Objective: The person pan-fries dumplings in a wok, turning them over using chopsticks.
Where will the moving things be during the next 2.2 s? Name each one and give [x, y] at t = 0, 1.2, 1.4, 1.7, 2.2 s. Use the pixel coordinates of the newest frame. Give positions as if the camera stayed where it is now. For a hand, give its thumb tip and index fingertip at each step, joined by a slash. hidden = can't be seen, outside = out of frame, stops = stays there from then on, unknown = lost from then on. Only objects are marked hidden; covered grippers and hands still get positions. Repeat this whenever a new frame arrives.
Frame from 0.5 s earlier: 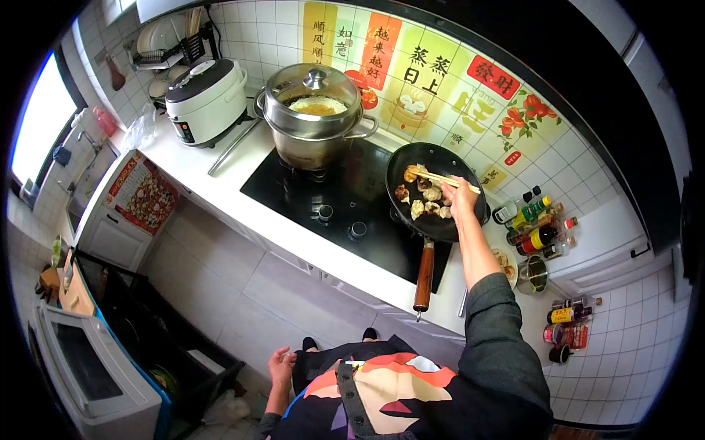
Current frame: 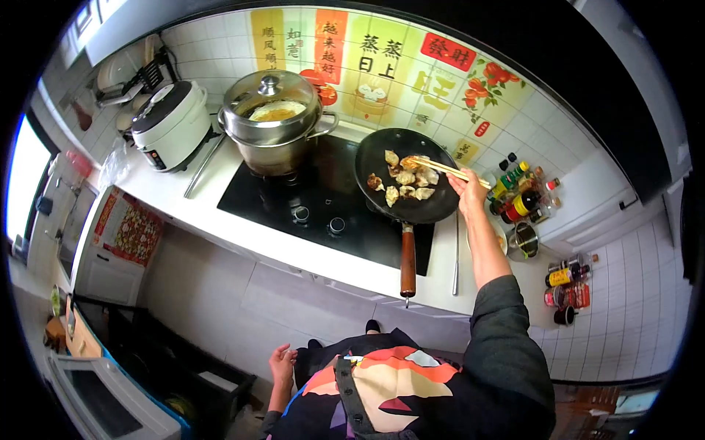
pair of wooden chopsticks: [449, 170] [515, 247] [519, 247] [511, 209] [448, 175]
golden-brown fried dumpling: [410, 163] [500, 234] [501, 234] [506, 235] hidden
left hand: [290, 352]/[288, 346] [316, 352]/[315, 345] [320, 352]/[318, 345] [325, 347]/[324, 341] [323, 357]/[322, 352]
right hand: [468, 170]/[463, 171] [525, 250]/[523, 250] [531, 248]/[529, 248] [521, 209]/[517, 206] [456, 169]/[452, 170]

